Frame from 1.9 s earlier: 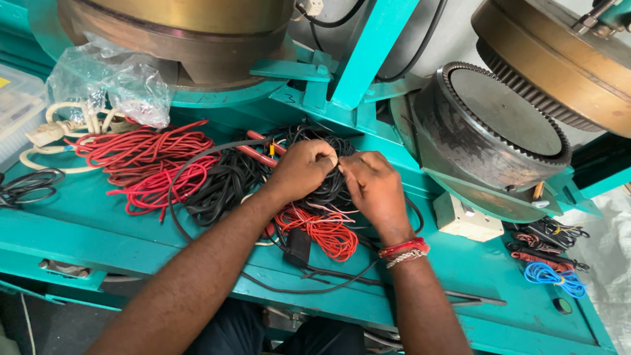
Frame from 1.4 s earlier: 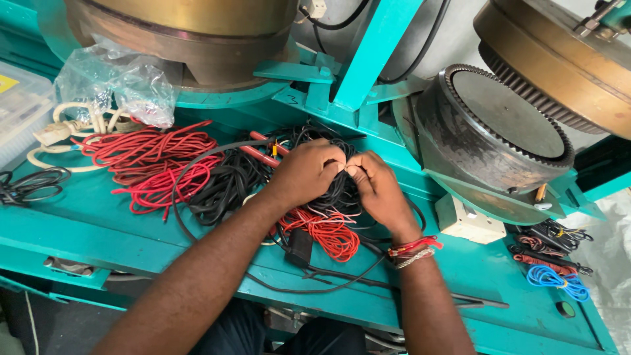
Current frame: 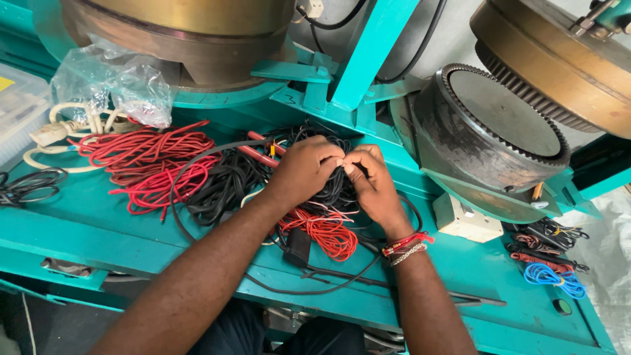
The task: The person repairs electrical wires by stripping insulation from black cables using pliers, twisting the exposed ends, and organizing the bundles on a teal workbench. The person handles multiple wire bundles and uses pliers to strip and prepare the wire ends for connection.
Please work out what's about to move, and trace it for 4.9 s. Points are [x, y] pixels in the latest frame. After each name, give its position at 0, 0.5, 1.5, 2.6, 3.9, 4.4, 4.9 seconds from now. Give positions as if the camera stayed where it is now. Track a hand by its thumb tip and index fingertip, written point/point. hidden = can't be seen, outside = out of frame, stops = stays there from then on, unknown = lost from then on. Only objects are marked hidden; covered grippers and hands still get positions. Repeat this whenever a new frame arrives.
bundle of thin black wire: [333, 183] [335, 185] [333, 169] [332, 171] [328, 173] [329, 173] [333, 183]
left hand: [339, 159]/[341, 156] [335, 161]/[337, 163] [317, 157]/[315, 158] [320, 148]/[315, 141] [329, 148]/[326, 146] [324, 169]/[321, 168] [332, 173]/[337, 167]
right hand: [344, 169]/[345, 163] [343, 167]/[348, 162] [354, 167]/[359, 161] [356, 166]/[354, 169] [344, 179]/[344, 175] [337, 180]/[337, 173] [341, 170]/[339, 170]

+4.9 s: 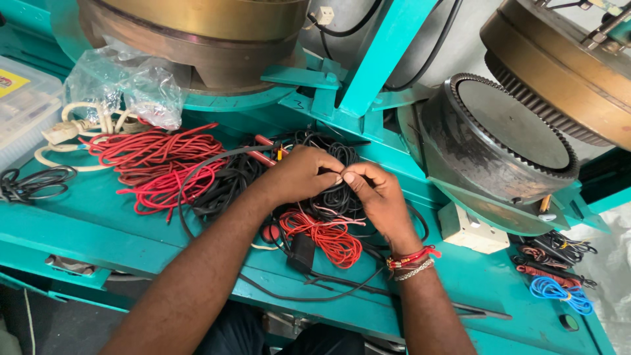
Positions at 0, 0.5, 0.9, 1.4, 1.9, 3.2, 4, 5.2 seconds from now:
bundle of thin black wire: [337, 189] [341, 193] [339, 195] [339, 195] [340, 190] [339, 175] [327, 182] [321, 172]
left hand: [337, 179]/[342, 173] [343, 178]/[340, 176] [345, 181]/[340, 176] [343, 179]/[338, 177] [343, 174]/[341, 171] [333, 161]/[325, 163] [355, 157]/[344, 161] [320, 183]/[310, 188]
right hand: [346, 176]/[344, 177] [351, 173]/[347, 173] [346, 173]/[352, 170] [345, 173]/[356, 161] [351, 171]/[363, 164] [355, 175]/[360, 175] [350, 183]/[353, 177] [323, 180]/[325, 177]

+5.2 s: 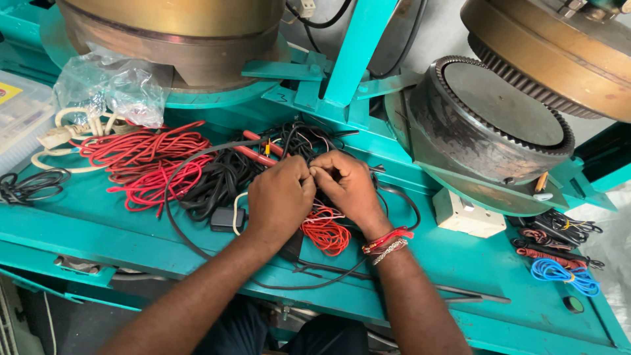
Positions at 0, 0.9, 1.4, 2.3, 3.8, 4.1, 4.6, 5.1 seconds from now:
left hand: [311, 174]/[301, 179] [307, 176]/[303, 170] [306, 178]/[299, 179] [303, 175]/[296, 176] [300, 177]/[297, 178] [294, 175]/[294, 181] [299, 176]/[295, 176] [285, 200]/[284, 196]
right hand: [314, 171]/[316, 168] [313, 180]/[312, 171] [312, 178]/[315, 163] [316, 172]/[312, 163] [310, 178]/[315, 174] [306, 186]/[306, 176] [313, 179]/[317, 176] [323, 173]/[325, 169]

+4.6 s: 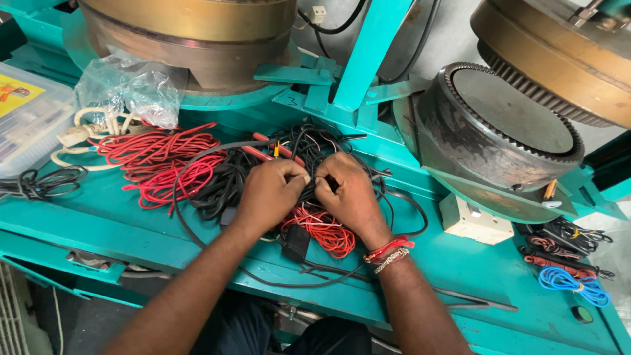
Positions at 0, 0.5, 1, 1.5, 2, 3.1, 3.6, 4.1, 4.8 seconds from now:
bundle of thin black wire: [312, 172] [311, 169] [307, 174] [309, 181] [347, 138] [315, 141] [325, 147] [328, 160] [336, 163]
red-handled pliers: [282, 158] [282, 158] [282, 158] [282, 158] [282, 158] [292, 164] [286, 147] [259, 120] [276, 146]
dark grey cable with yellow tip: [175, 197] [175, 197] [175, 197] [175, 197] [175, 197] [175, 197] [187, 172] [190, 202] [202, 213]
left hand: [306, 178]/[303, 178] [292, 201]/[292, 197] [284, 213]/[282, 206] [281, 183]/[279, 181] [314, 163]/[310, 161] [275, 164]/[282, 157] [269, 149]/[272, 135] [225, 134]/[222, 108] [245, 156]/[253, 134]
right hand: [320, 181]/[324, 178] [330, 176]/[332, 172] [331, 174]/[334, 169] [318, 204]/[314, 165] [352, 164]/[369, 131] [351, 169]/[368, 134] [352, 166]/[373, 132] [350, 166]/[364, 142] [351, 164]/[349, 127]

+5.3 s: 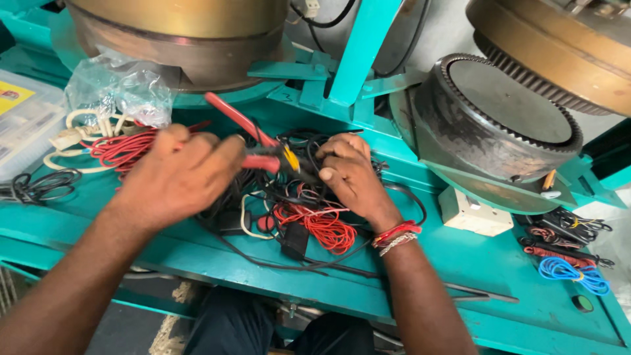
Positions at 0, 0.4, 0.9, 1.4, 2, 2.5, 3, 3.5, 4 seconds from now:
bundle of thin black wire: [315, 163] [304, 154] [304, 154] [304, 154] [304, 154] [304, 154] [304, 154] [304, 154] [316, 160]
red-handled pliers: [268, 153] [267, 109] [351, 150] [414, 143] [424, 161] [390, 126] [371, 132] [376, 129] [402, 141]
dark grey cable with yellow tip: [202, 215] [214, 101] [214, 180] [203, 183] [206, 165] stops
left hand: [221, 172]/[238, 153] [231, 135]/[216, 117] [315, 185]/[315, 160] [230, 120]/[212, 93] [387, 210]/[364, 176] [368, 186]/[371, 156] [350, 133]/[351, 113] [337, 138]/[336, 135] [326, 168]/[324, 168]
right hand: [320, 175]/[323, 173] [378, 144]/[351, 146] [354, 148]/[328, 138] [462, 142]/[437, 108] [488, 147]/[418, 117] [379, 155]/[362, 161] [375, 157]/[359, 156] [378, 155]/[359, 147] [397, 172]/[386, 152]

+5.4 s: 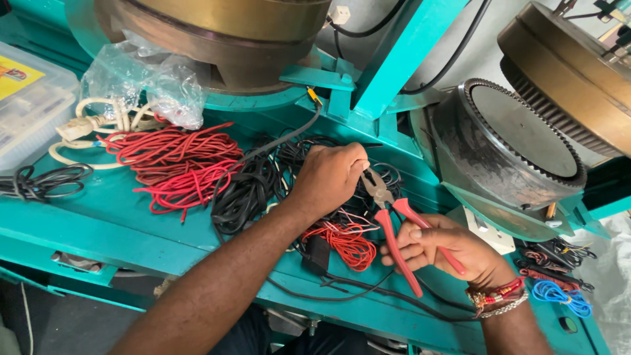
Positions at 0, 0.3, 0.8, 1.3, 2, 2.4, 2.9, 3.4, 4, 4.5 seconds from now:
bundle of thin black wire: [363, 183] [363, 184] [365, 185] [383, 183] [395, 176] [398, 179] [396, 179] [403, 187] [394, 190] [388, 201]
red-handled pliers: [394, 217] [392, 214] [391, 209] [396, 206] [403, 209] [397, 214] [396, 218] [397, 223] [399, 221] [410, 223]
left hand: [366, 161]/[359, 164] [368, 164]/[362, 167] [369, 164]/[366, 169] [373, 169]/[372, 170] [377, 179]/[365, 181] [370, 197]/[358, 193] [373, 213]/[362, 206] [374, 214]/[366, 209] [368, 190]/[368, 180] [362, 158]/[347, 160]
right hand: [415, 231]/[401, 243] [413, 229]/[400, 241] [412, 222]/[399, 232] [411, 218]/[393, 223] [417, 235]/[391, 217] [412, 241]/[391, 231] [398, 240]/[388, 246] [393, 240]/[381, 230] [386, 235]/[379, 234] [395, 235]/[385, 228]

